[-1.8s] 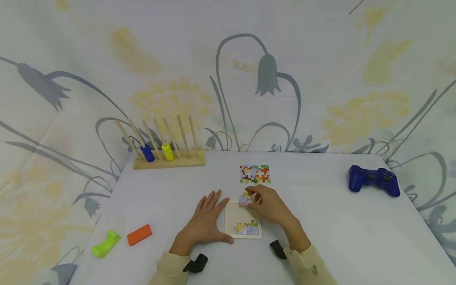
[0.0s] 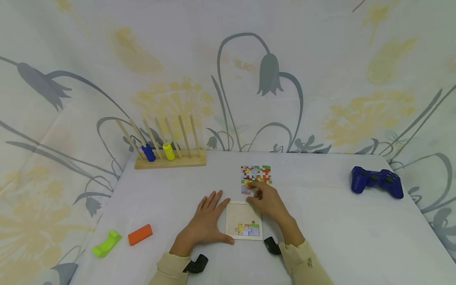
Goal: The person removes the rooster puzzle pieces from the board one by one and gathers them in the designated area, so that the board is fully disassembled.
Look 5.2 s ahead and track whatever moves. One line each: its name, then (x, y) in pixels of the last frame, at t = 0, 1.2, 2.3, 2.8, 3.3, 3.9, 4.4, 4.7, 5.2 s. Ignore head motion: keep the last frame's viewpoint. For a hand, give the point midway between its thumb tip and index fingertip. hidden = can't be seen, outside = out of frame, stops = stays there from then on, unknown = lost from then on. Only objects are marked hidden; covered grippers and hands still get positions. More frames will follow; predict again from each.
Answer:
yellow and purple edge puzzle piece: (242, 230) (243, 230) (244, 230) (245, 228) (256, 194) (257, 189) stops
right hand: (249, 191) (244, 231) (244, 232) (246, 227) (260, 195) (262, 187) (262, 186) (262, 186) (266, 193)

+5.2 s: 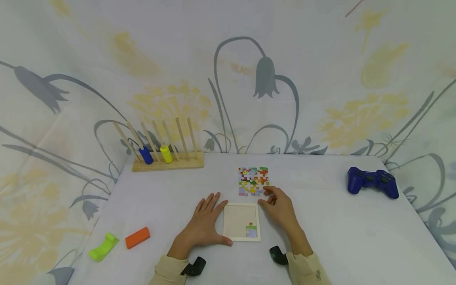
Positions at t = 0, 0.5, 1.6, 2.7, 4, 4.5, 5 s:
green and purple corner puzzle piece: (252, 231) (252, 231) (251, 230) (263, 209) (268, 190) stops
right hand: (263, 194) (257, 214) (252, 230) (263, 209) (270, 189) stops

